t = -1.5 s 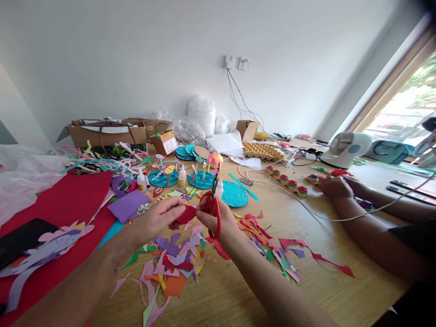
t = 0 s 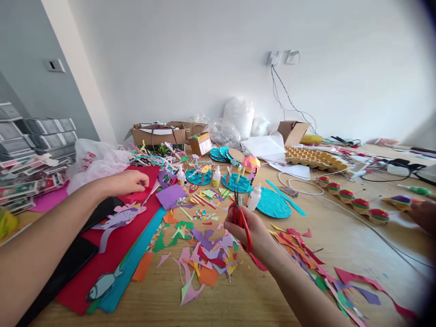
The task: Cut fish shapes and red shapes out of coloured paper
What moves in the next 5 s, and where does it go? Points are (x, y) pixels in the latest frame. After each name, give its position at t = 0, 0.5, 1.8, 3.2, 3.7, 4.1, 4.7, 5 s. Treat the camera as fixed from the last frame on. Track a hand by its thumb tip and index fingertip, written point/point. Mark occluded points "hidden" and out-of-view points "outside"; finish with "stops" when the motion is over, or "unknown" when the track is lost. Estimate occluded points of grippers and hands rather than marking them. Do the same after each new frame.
red-handled scissors: (239, 216) (238, 219) (268, 241) (264, 233) (259, 238) (254, 249) (261, 237) (273, 233)
left hand: (145, 192)/(144, 193) (133, 206)/(133, 206) (226, 248)/(226, 260) (222, 188)/(218, 192) (228, 199)/(225, 206) (230, 203)/(224, 208) (227, 208)/(223, 212) (249, 252)/(253, 249)
right hand: (224, 225)/(230, 223) (222, 228)/(229, 227) (271, 249)/(266, 243) (267, 240)/(259, 235) (262, 243)/(255, 238) (262, 255)/(252, 244) (265, 244)/(260, 241) (270, 231)/(273, 232)

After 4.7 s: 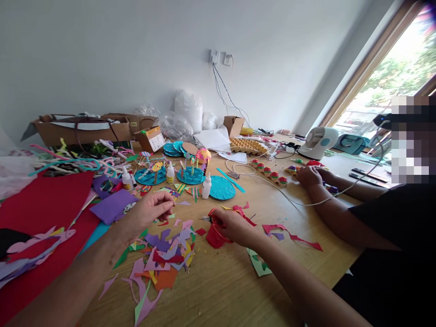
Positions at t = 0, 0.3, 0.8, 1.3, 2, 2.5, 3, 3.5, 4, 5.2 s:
red-handled scissors: (214, 221) (223, 214) (243, 198) (245, 199) (240, 201) (237, 203) (236, 204) (235, 205) (231, 209) (241, 206)
small red paper piece: hidden hidden (237, 196) (239, 196) (235, 200) (232, 201) (232, 201) (211, 213) (211, 217) (215, 205)
left hand: (178, 205)/(175, 209) (204, 238)/(208, 234) (213, 242)/(220, 232) (218, 239)/(219, 226) (219, 232)/(217, 224) (224, 234)/(222, 224) (219, 231)/(217, 229) (199, 209)/(204, 216) (199, 213)/(203, 219) (211, 211)/(203, 229)
right hand: (217, 226)/(213, 225) (220, 213)/(222, 213) (230, 197)/(233, 198) (232, 198)/(236, 198) (228, 201)/(233, 202) (224, 203)/(230, 205) (223, 203)/(229, 205) (222, 212)/(222, 210) (216, 218)/(220, 212) (223, 209)/(228, 205)

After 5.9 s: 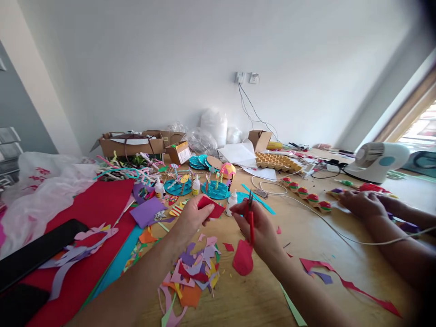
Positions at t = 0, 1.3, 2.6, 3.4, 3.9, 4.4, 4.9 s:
red-handled scissors: (251, 216) (242, 198) (223, 230) stops
small red paper piece: (211, 208) (214, 201) (199, 197) (200, 201) (201, 201) stops
left hand: (217, 206)/(213, 209) (220, 202)/(213, 200) (212, 197)/(211, 202) (211, 199)/(212, 209) (212, 200)/(212, 209) (212, 200)/(211, 205) (212, 200)/(212, 205)
right hand: (234, 213)/(236, 213) (224, 201)/(230, 198) (207, 224)/(214, 236) (206, 222)/(215, 241) stops

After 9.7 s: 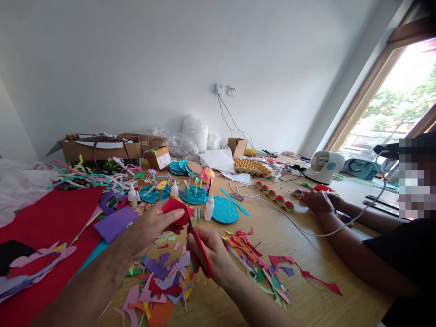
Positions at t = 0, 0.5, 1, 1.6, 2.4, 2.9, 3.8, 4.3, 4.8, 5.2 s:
small red paper piece: (176, 210) (176, 213) (175, 214) (172, 215) (170, 217) (168, 219) (175, 202) stops
left hand: (189, 210)/(186, 212) (188, 212)/(183, 217) (188, 216)/(181, 220) (186, 215)/(179, 219) (184, 218)/(176, 223) (179, 219)/(172, 229) (181, 211)/(177, 210) (182, 210)/(177, 210) (184, 209)/(181, 210) (185, 209)/(181, 209)
right hand: (182, 232)/(190, 252) (181, 232)/(190, 252) (179, 235)/(190, 252) (178, 240)/(192, 254) (177, 240)/(191, 256) (176, 243)/(193, 258) (178, 237)/(191, 255) stops

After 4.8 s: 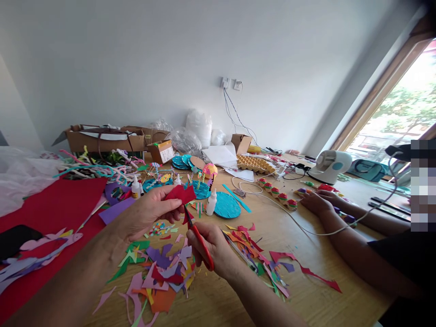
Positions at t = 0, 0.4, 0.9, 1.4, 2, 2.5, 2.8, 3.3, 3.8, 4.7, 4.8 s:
small red paper piece: (180, 195) (181, 194) (181, 193) (180, 194) (178, 197) (177, 200) (176, 203) (178, 197) (183, 196) (182, 202) (182, 202)
left hand: (187, 202)/(184, 203) (188, 202)/(185, 202) (188, 201)/(186, 202) (186, 202)/(184, 204) (183, 205)/(181, 209) (180, 208)/(177, 212) (178, 210)/(179, 213) (184, 204)/(183, 202) (191, 206)/(187, 196) (192, 206)/(187, 205) (193, 206)/(186, 207)
right hand: (180, 231)/(191, 247) (181, 230)/(193, 247) (182, 229)/(193, 246) (180, 231)/(192, 247) (179, 237)/(196, 249) (179, 238)/(196, 251) (183, 236)/(200, 248) (183, 234)/(197, 247) (189, 224)/(190, 249) stops

